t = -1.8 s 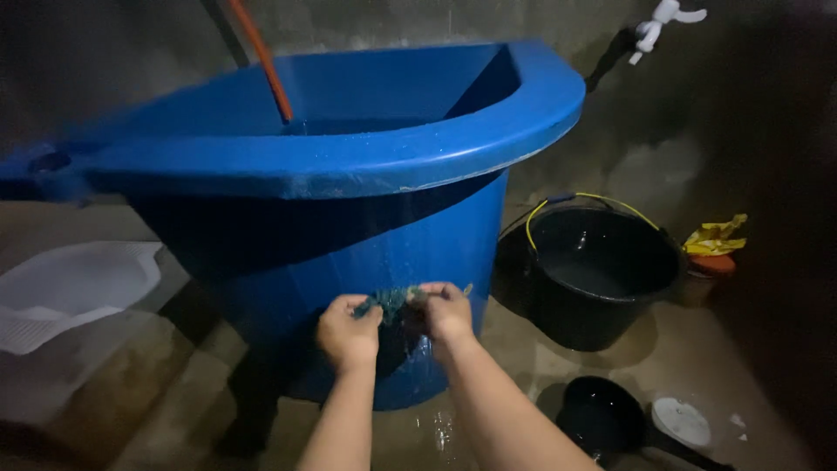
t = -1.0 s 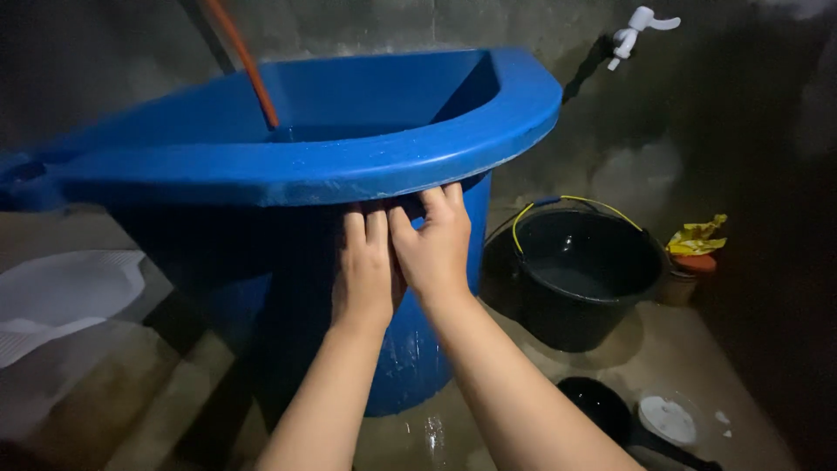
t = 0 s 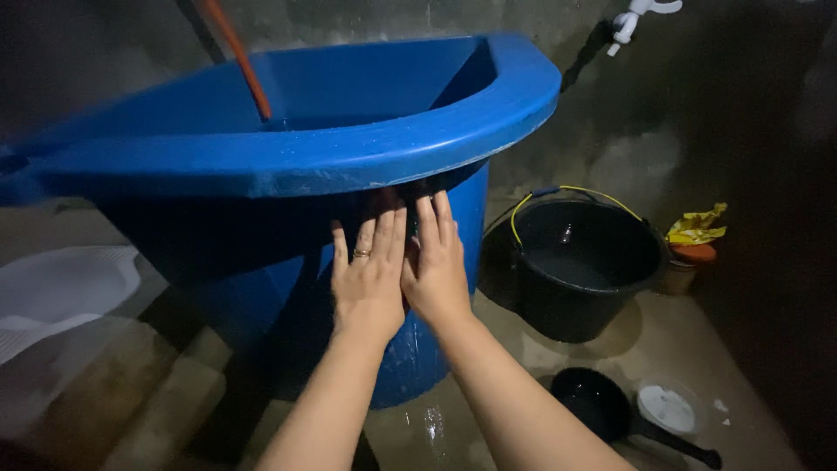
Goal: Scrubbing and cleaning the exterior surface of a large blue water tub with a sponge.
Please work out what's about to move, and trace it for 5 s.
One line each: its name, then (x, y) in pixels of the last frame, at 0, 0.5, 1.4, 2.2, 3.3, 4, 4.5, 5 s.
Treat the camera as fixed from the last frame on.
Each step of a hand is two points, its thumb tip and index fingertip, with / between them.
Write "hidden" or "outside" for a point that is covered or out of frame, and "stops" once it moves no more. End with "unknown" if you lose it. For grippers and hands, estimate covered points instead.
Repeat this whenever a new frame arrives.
green scouring sponge: (425, 228) (423, 243) (454, 271) (387, 238) hidden (328, 285) (359, 258) (391, 229)
left hand: (399, 267)/(397, 203) (395, 314)/(415, 252) (424, 333)/(445, 281) (350, 324)/(366, 256) (346, 310)/(317, 247) (342, 364)/(332, 306) (353, 273)/(357, 211) (376, 301)/(385, 247)
right hand: (410, 247)/(424, 193) (419, 302)/(442, 241) (424, 323)/(459, 270) (360, 307)/(394, 237) (341, 290)/(323, 231) (346, 350)/(346, 287) (363, 256)/(368, 196) (380, 303)/(407, 235)

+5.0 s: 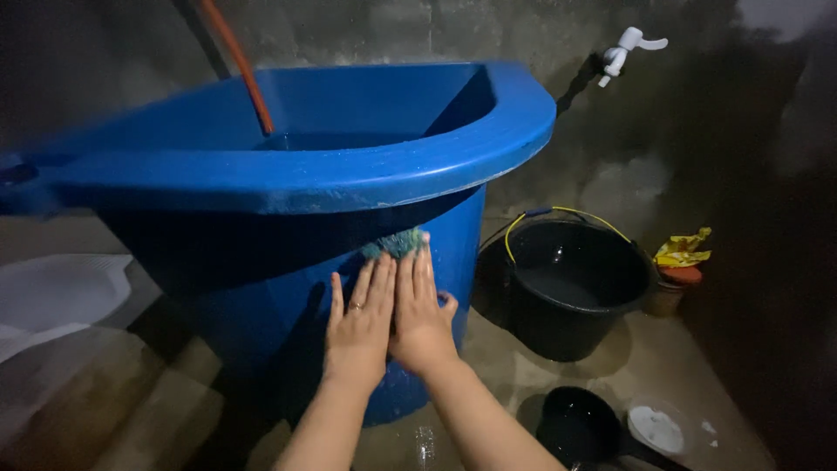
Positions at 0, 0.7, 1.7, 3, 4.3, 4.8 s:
green scouring sponge: (395, 245) (440, 266) (357, 272) hidden hidden hidden
left hand: (379, 315)/(389, 262) (414, 333)/(432, 284) (336, 343)/(347, 286) (286, 324)/(282, 273) (239, 294)/(229, 266) (216, 289)/(209, 264)
right hand: (383, 317)/(411, 251) (409, 329)/(443, 273) (360, 341)/(376, 279) (330, 298)/(314, 275) (276, 279)/(258, 262) (250, 269)/(212, 240)

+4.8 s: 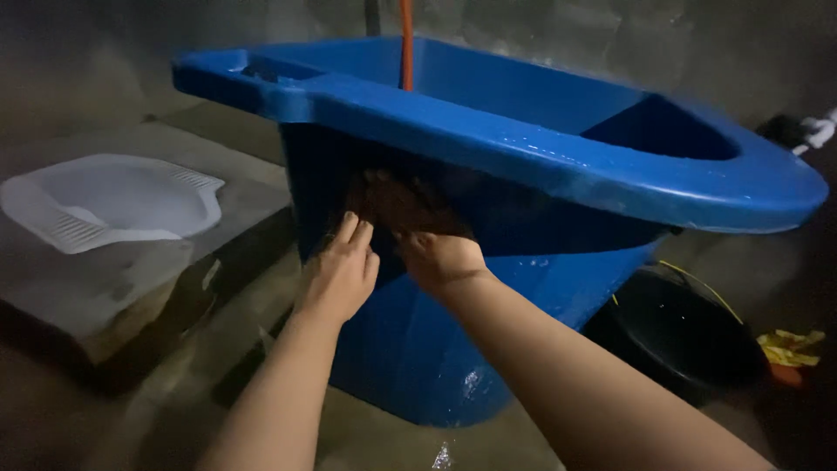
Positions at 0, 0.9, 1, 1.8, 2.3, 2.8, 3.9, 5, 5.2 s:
left hand: (369, 249)/(365, 222) (355, 251)/(350, 210) (350, 253)/(346, 211) (333, 298)/(320, 227) (351, 349)/(336, 264) (392, 285)/(381, 225) (359, 315)/(344, 247) (347, 284)/(327, 217) (352, 237)/(337, 206)
right hand: (406, 239)/(384, 200) (399, 245)/(390, 225) (400, 244)/(391, 224) (365, 276)/(337, 242) (386, 306)/(345, 268) (425, 265)/(402, 223) (376, 293)/(350, 244) (377, 271)/(342, 235) (371, 217)/(360, 174)

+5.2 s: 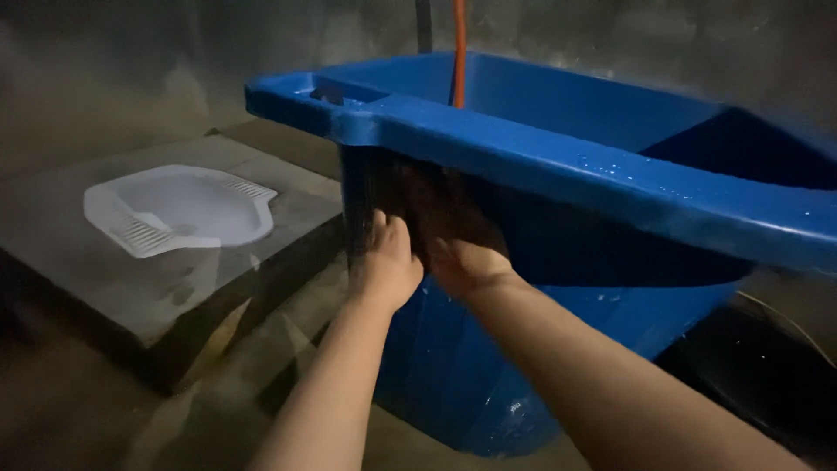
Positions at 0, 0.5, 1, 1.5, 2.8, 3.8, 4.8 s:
green scouring sponge: hidden hidden (361, 259) (370, 288) hidden (461, 305) (489, 275)
left hand: (409, 256)/(395, 224) (379, 296)/(377, 233) (374, 330)/(364, 272) (393, 370)/(379, 306) (426, 318)/(413, 250) (475, 388)/(466, 314) (475, 349)/(483, 281)
right hand: (430, 237)/(420, 192) (406, 282)/(388, 234) (392, 315)/(363, 277) (400, 351)/(374, 307) (450, 306)/(431, 260) (496, 383)/(476, 334) (526, 347)/(506, 302)

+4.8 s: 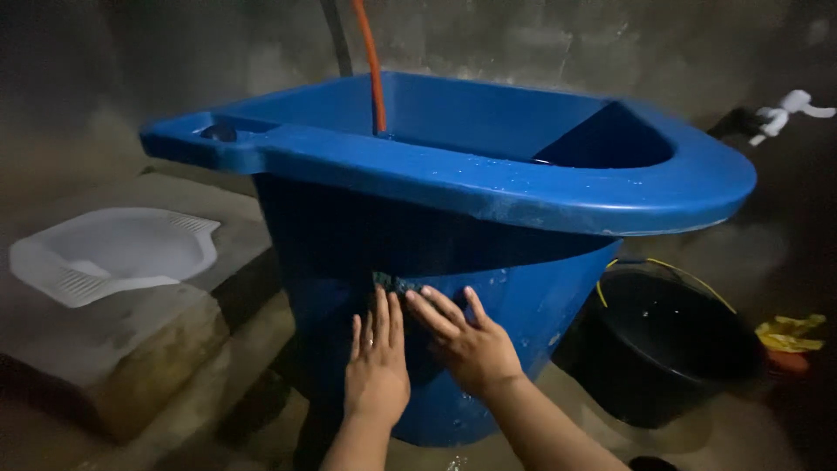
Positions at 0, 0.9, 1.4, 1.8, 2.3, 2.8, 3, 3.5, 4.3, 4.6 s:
green scouring sponge: (396, 284) (446, 301) (451, 288) (456, 277) (457, 336) (554, 270) (552, 275) (549, 286) (609, 268) (577, 278)
left hand: (391, 353)/(391, 290) (423, 364)/(438, 309) (467, 322)/(470, 263) (435, 341)/(453, 281) (443, 379)/(455, 341) (513, 333)/(539, 275) (525, 298)/(542, 252) (510, 342)/(540, 296) (584, 323)/(603, 279) (543, 345)/(573, 290)
right hand: (436, 345)/(414, 307) (483, 372)/(460, 329) (495, 329)/(495, 280) (485, 347)/(471, 296) (482, 402)/(476, 361) (546, 348)/(550, 283) (557, 321)/(565, 264) (548, 370)/(553, 304) (572, 335)/(594, 285) (546, 352)/(578, 292)

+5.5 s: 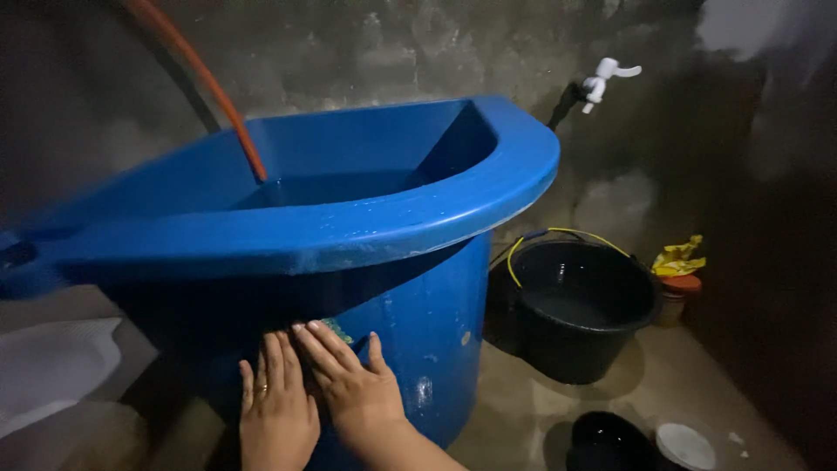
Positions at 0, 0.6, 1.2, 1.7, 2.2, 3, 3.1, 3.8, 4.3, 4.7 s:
green scouring sponge: (327, 330) (335, 345) (465, 279) (425, 286) (384, 294) (405, 333) (403, 307) (438, 283) (494, 233) (514, 231)
left hand: (304, 389)/(282, 330) (354, 401)/(328, 351) (469, 352)/(464, 290) (432, 316)/(427, 255) (370, 362)/(351, 300) (393, 397)/(389, 334) (402, 377)/(394, 308) (424, 353)/(431, 290) (478, 296)/(488, 243) (496, 285)/(505, 243)
right hand: (318, 389)/(300, 343) (375, 393)/(349, 358) (472, 351)/(469, 282) (437, 313)/(446, 252) (398, 350)/(370, 305) (430, 392)/(410, 341) (425, 374)/(413, 316) (443, 364)/(447, 295) (477, 315)/(489, 252) (473, 289)/(503, 242)

